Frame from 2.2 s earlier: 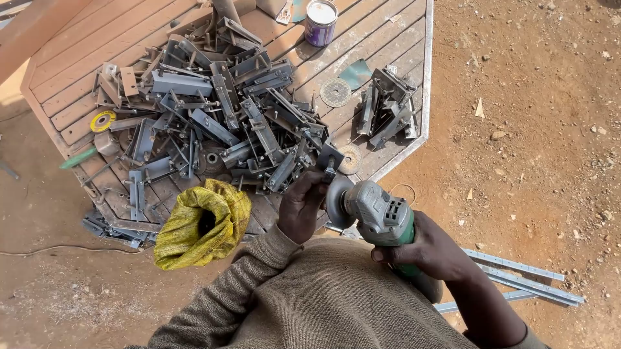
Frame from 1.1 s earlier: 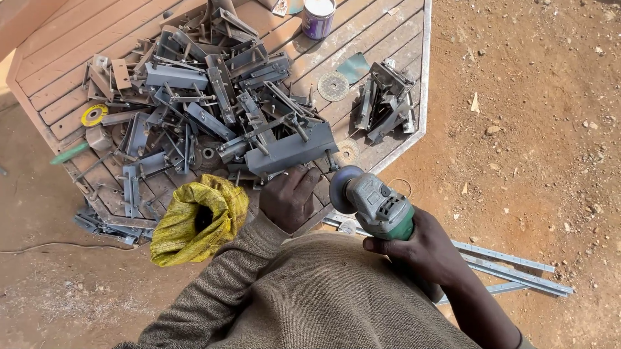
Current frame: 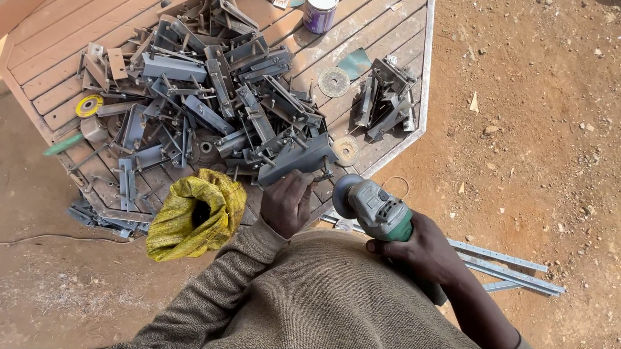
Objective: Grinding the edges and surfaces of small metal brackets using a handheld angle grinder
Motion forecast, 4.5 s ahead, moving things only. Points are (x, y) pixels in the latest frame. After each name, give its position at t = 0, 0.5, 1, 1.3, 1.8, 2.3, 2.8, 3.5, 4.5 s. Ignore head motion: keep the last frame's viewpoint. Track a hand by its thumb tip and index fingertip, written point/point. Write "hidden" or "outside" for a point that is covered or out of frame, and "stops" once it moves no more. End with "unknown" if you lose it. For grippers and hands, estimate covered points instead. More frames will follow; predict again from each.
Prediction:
green and grey angle grinder: (386, 218) (402, 217) (398, 213) (395, 212) (389, 214) (392, 219) (388, 214) (381, 216) (389, 223)
grey metal bracket with bolts: (296, 161) (293, 157) (278, 185) (284, 190) (300, 186) (296, 182) (298, 185) (295, 188) (297, 212)
left hand: (310, 185)/(314, 175) (287, 165)/(274, 141) (265, 159)/(281, 156) (306, 182)/(296, 160) (326, 195)/(313, 178) (312, 199)/(296, 156) (318, 199)/(309, 189) (315, 199)/(309, 190) (309, 215)/(314, 203)
right hand: (370, 249)/(371, 220) (383, 243)/(392, 234) (379, 240)/(389, 230) (376, 240)/(387, 230) (364, 237)/(377, 221) (370, 245)/(378, 227) (363, 245)/(376, 222) (360, 245)/(370, 222) (375, 240)/(371, 223)

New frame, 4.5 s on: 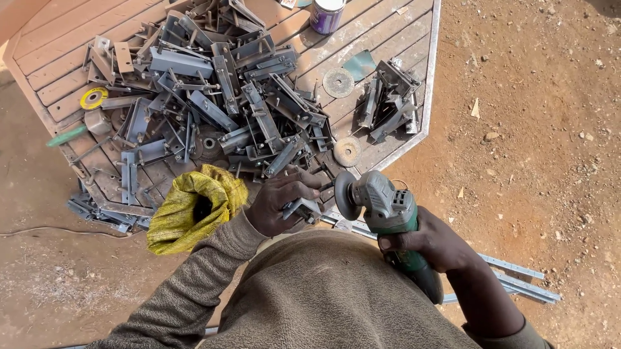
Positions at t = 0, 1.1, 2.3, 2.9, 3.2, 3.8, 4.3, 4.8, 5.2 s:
grey metal bracket with bolts: (303, 207) (290, 198) (289, 194) (288, 196) (289, 196) (289, 163) (287, 164) (288, 158) (296, 148)
left hand: (315, 211)/(320, 199) (297, 210)/(307, 196) (279, 149)/(287, 158) (274, 150)/(282, 160) (271, 153)/(279, 160) (283, 178)/(275, 157) (270, 158)/(277, 174) (276, 163)/(270, 165) (275, 154)/(282, 180)
right hand: (380, 237)/(375, 221) (379, 243)/(374, 228) (357, 239)/(373, 216) (367, 245)/(383, 221) (363, 241)/(381, 220) (374, 237)/(387, 228) (375, 242)/(387, 233) (370, 242)/(383, 228) (368, 241)/(376, 225)

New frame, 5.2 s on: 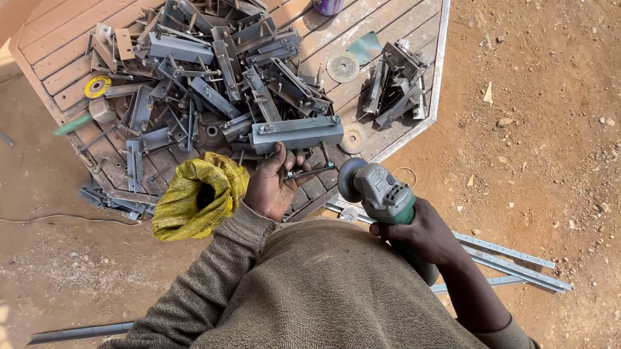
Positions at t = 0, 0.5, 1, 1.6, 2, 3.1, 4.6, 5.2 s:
green and grey angle grinder: (392, 206) (389, 209) (393, 204) (389, 205) (397, 206) (394, 217) (398, 204) (401, 197)
grey metal bracket with bolts: (297, 135) (309, 137) (296, 121) (305, 130) (310, 133) (305, 131) (311, 120) (295, 133)
left hand: (276, 141)/(284, 167) (288, 143)/(295, 169) (272, 131)/(282, 154) (281, 137)/(287, 159) (287, 142)/(292, 164) (282, 145)/(285, 174) (285, 131)/(290, 158) (291, 138)/(308, 133)
right hand: (369, 229)/(379, 213) (367, 233)/(372, 212) (366, 234)/(376, 213) (365, 233)/(375, 210) (368, 231)/(378, 207) (374, 248)/(374, 230) (379, 233)/(380, 213) (377, 223)/(382, 205)

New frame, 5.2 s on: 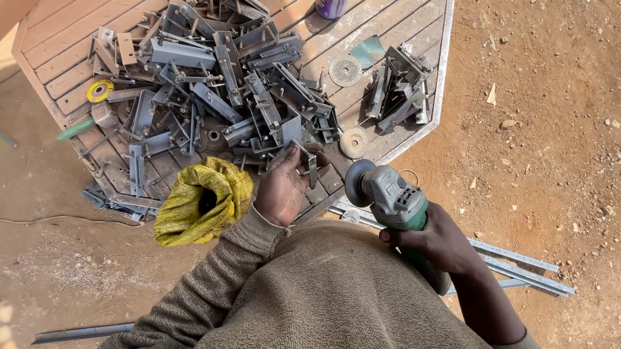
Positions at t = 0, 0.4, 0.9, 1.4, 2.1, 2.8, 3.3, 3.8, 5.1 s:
green and grey angle grinder: (403, 208) (405, 204) (395, 210) (390, 220) (387, 218) (384, 218) (401, 223) (402, 220) (376, 213)
grey metal bracket with bolts: (296, 142) (308, 144) (310, 153) (318, 156) (326, 154) (324, 153) (307, 163) (303, 170) (314, 193)
left hand: (292, 148)/(309, 142) (310, 173)/(316, 154) (295, 156)/(312, 152) (276, 148)/(319, 160) (278, 153)/(332, 171) (275, 147)/(333, 170) (317, 175)/(305, 165) (297, 173)/(285, 162) (294, 157)/(307, 158)
right hand: (378, 235)/(384, 216) (380, 229)/(388, 211) (368, 240)/(381, 215) (365, 253)/(382, 226) (360, 250)/(381, 222) (359, 250)/(380, 223) (379, 252)/(384, 223) (381, 247)/(385, 225) (359, 250)/(365, 223)

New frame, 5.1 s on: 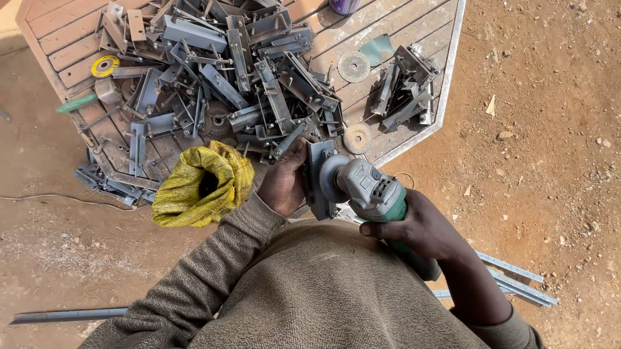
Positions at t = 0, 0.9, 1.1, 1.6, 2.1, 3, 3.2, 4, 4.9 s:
green and grey angle grinder: (381, 200) (378, 205) (379, 205) (381, 201) (384, 200) (398, 185) (397, 183) (391, 186) (385, 198)
grey metal bracket with bolts: (319, 178) (320, 169) (317, 170) (322, 173) (325, 172) (317, 178) (315, 176) (313, 180) (314, 193)
left hand: (302, 141)/(315, 143) (305, 131)/(316, 133) (303, 129)/(315, 132) (308, 130)/(319, 132) (316, 130)/(329, 135) (313, 140)/(321, 146) (310, 140)/(318, 146) (313, 140)/(320, 150) (319, 152)/(324, 167)
right hand: (362, 234)/(368, 210) (356, 238)/(364, 211) (357, 238)/(362, 210) (362, 237)/(366, 209) (362, 236)/(366, 207) (366, 210)/(381, 192) (366, 205)/(383, 190) (361, 209)/(386, 187) (360, 220)/(390, 205)

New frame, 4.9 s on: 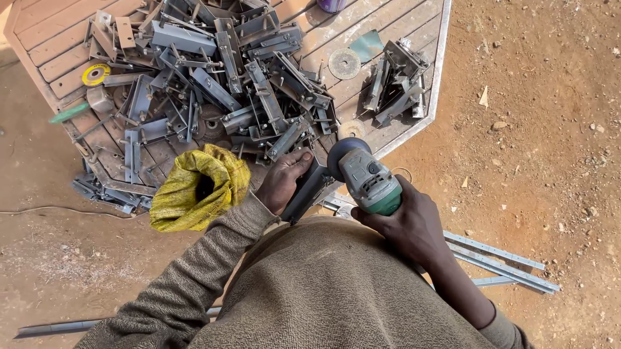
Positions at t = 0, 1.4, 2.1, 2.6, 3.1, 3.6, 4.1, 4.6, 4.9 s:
green and grey angle grinder: (376, 191) (385, 189) (385, 188) (372, 192) (370, 199) (372, 198) (380, 203) (377, 207) (374, 208)
grey metal bracket with bolts: (307, 189) (306, 166) (297, 163) (304, 137) (295, 137) (297, 138) (286, 136) (286, 136) (293, 137)
left hand: (309, 149)/(316, 163) (304, 138)/(314, 153) (272, 126)/(274, 127) (268, 106)/(277, 103) (255, 106)/(260, 99) (256, 103)/(265, 97) (283, 118)/(271, 117) (289, 113)/(262, 105) (293, 114)/(267, 105)
right hand: (353, 214)/(382, 197) (359, 213)/(374, 201) (361, 215)/(374, 201) (349, 223)/(362, 201) (349, 230)/(359, 206) (349, 228)/(359, 206) (355, 232)/(369, 210) (353, 236)/(370, 211) (348, 239)/(365, 212)

